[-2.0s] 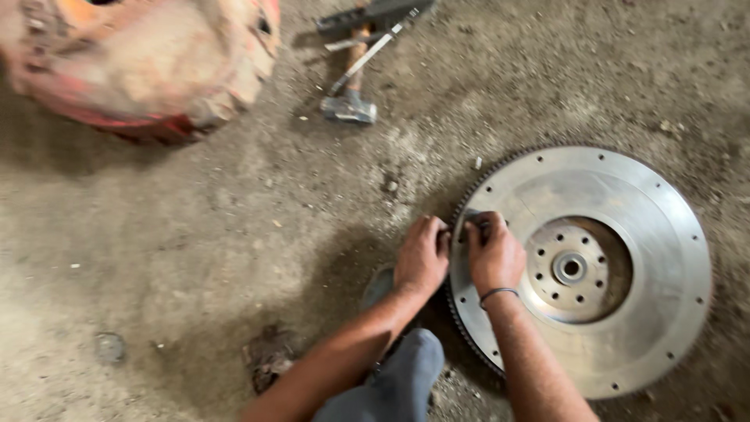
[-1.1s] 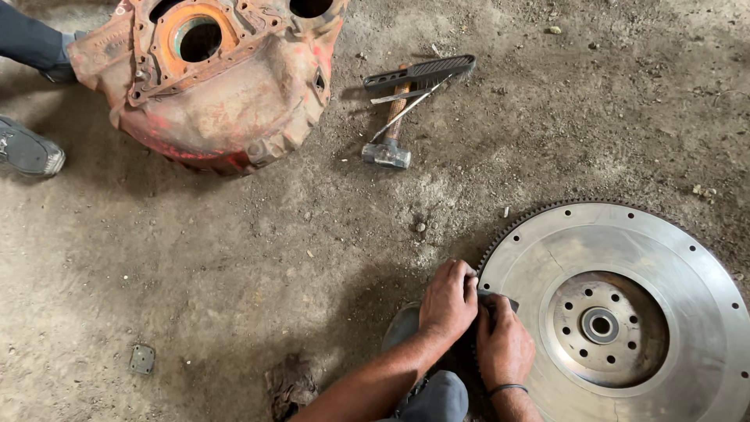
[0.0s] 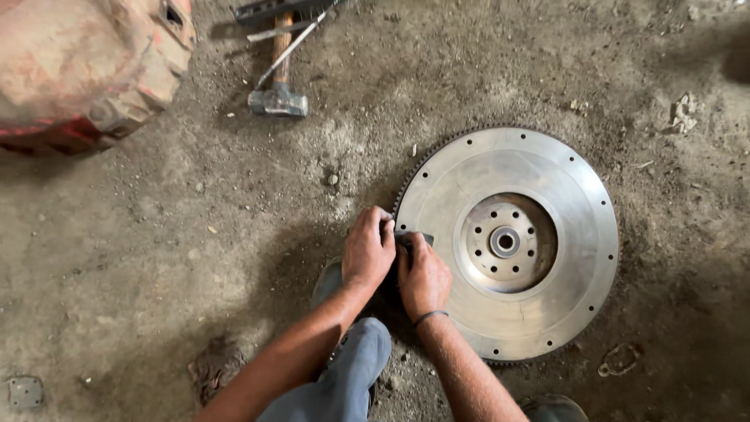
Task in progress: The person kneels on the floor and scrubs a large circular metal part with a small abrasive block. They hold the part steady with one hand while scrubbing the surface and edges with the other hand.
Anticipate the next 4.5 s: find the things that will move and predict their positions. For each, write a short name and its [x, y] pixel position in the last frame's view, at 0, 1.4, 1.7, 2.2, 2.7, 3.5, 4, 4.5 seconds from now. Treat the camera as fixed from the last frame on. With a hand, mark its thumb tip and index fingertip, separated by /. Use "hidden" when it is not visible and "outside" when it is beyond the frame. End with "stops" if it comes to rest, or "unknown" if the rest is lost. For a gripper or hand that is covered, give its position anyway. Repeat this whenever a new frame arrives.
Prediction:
small dark abrasive block: [412, 239] [418, 267] [418, 185] [415, 232] [418, 260] [440, 175] [415, 208] [419, 258]
right hand: [401, 248]/[406, 241] [408, 273]/[414, 265] [411, 194]/[422, 190] [410, 235]/[417, 234] [409, 266]/[413, 259] [428, 181]/[439, 179] [409, 213]/[413, 209] [412, 262]/[413, 256]

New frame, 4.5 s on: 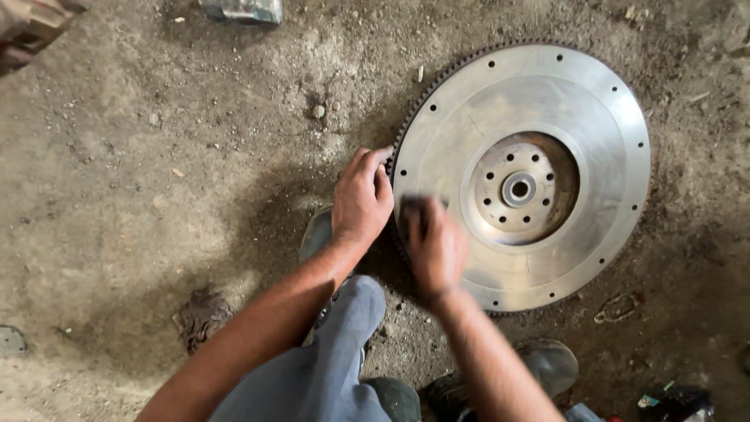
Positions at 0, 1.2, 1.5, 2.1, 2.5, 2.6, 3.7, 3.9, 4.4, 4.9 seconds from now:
small dark abrasive block: [420, 205] [423, 214] [479, 98] [488, 99] [474, 119] [488, 93] [443, 101] [416, 185] [415, 173] [425, 142]
right hand: [411, 210]/[413, 202] [414, 224]/[419, 214] [462, 113]/[478, 106] [472, 108]/[494, 98] [456, 127]/[478, 114] [474, 98]/[495, 84] [429, 107]/[447, 99] [406, 196]/[413, 184] [405, 178]/[412, 171] [410, 149]/[428, 145]

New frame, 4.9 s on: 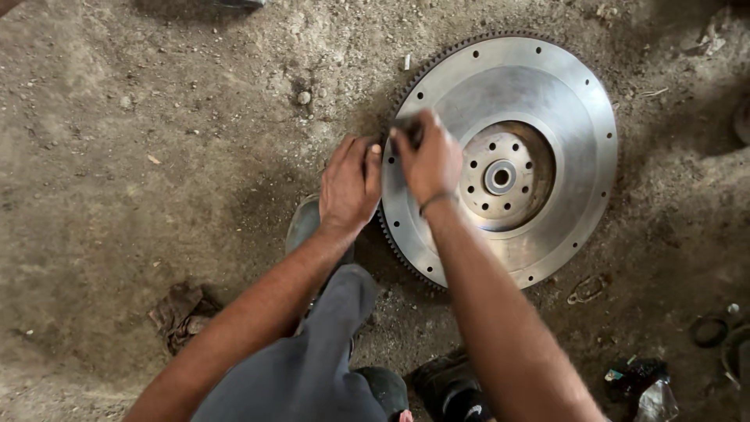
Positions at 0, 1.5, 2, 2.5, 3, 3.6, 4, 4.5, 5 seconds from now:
small dark abrasive block: [409, 125] [433, 191] [426, 226] [420, 225] [418, 162] [429, 148] [453, 209] [479, 236] [431, 194]
large toothed steel flywheel: [498, 164] [496, 161] [507, 177] [504, 166] stops
right hand: [394, 132]/[411, 129] [423, 189]/[436, 183] [411, 231]/[430, 215] [408, 229]/[420, 219] [406, 166]/[424, 163] [418, 154]/[432, 150] [444, 210]/[453, 207] [465, 233]/[475, 229] [424, 195]/[431, 192]

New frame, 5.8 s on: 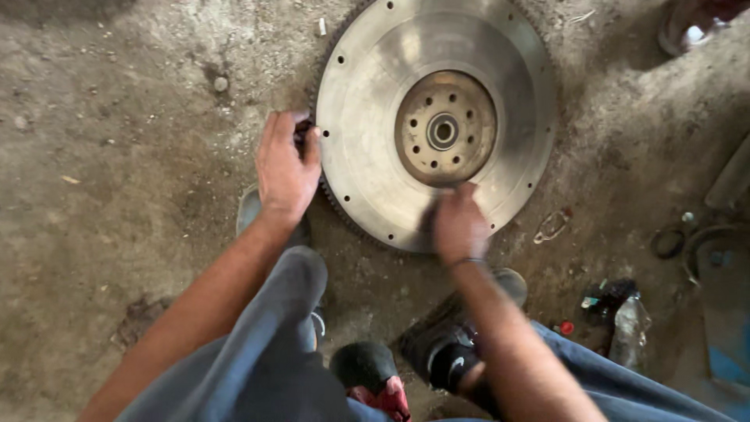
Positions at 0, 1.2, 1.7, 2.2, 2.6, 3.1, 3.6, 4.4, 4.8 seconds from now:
small dark abrasive block: [451, 193] [458, 196] [492, 177] [496, 180] [479, 200] [501, 70] [367, 159] [342, 97] [334, 137]
right hand: [445, 194]/[451, 186] [445, 194]/[456, 192] [478, 169]/[488, 173] [484, 170]/[492, 171] [475, 189]/[485, 195] [486, 62]/[502, 68] [355, 167]/[363, 155] [330, 103]/[341, 92] [320, 148]/[326, 137]

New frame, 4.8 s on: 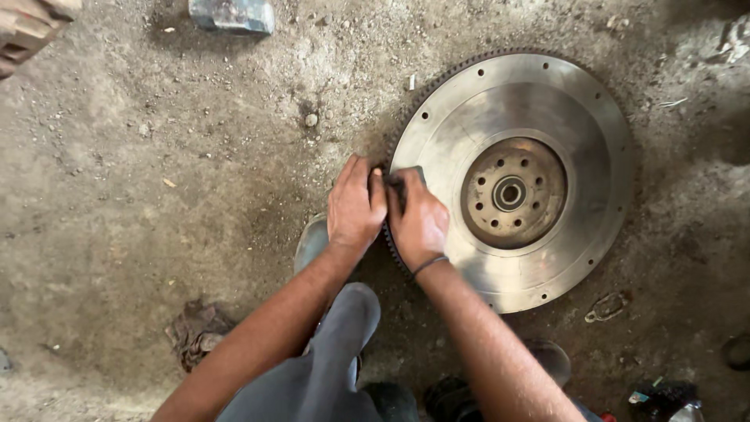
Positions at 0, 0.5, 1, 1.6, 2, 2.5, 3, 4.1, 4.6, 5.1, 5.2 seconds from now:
small dark abrasive block: [404, 178] [424, 125] [428, 172] [446, 206] [459, 252] [415, 137] [417, 160] [413, 197] [408, 209] [421, 188] [421, 226]
large toothed steel flywheel: [509, 182] [509, 185] [509, 183] [536, 203] [546, 202] [510, 189] stops
left hand: [375, 171]/[372, 164] [375, 158]/[377, 143] [396, 124]/[399, 115] [404, 171]/[403, 159] [400, 225]/[397, 218] [375, 191]/[372, 173] [373, 188]/[376, 174] [374, 192]/[381, 174] [375, 196]/[377, 180] [381, 196]/[380, 180] [381, 194]/[384, 176]
right hand: [389, 186]/[396, 178] [418, 126]/[430, 114] [414, 178]/[424, 172] [435, 218]/[443, 209] [445, 265]/[454, 253] [401, 144]/[420, 134] [404, 160]/[423, 144] [403, 203]/[419, 188] [394, 210]/[404, 200] [409, 192]/[422, 187] [407, 227]/[418, 220]

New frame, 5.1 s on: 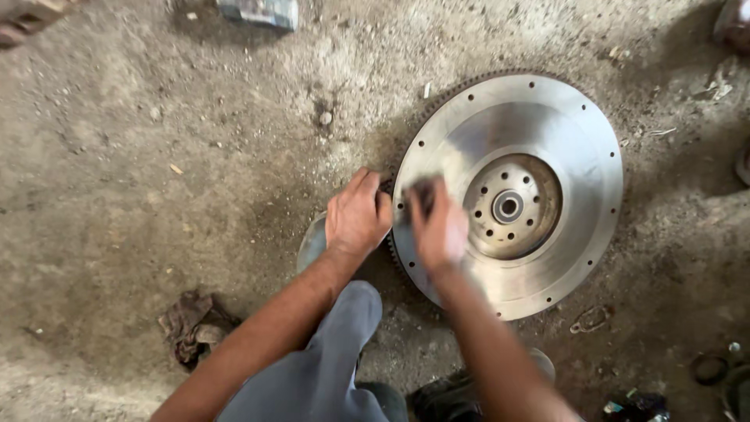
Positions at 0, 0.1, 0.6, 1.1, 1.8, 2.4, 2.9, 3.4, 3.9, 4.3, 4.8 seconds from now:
small dark abrasive block: [421, 191] [418, 227] [433, 215] [442, 194] [449, 242] [436, 247] [428, 233] [418, 215] [414, 190] [430, 183] [432, 245]
right hand: [408, 193]/[421, 190] [405, 228]/[416, 222] [416, 215]/[434, 215] [425, 194]/[444, 195] [432, 241]/[445, 241] [419, 251]/[430, 252] [413, 240]/[425, 239] [405, 222]/[417, 216] [399, 205]/[412, 201] [413, 187]/[428, 189] [416, 249]/[426, 245]

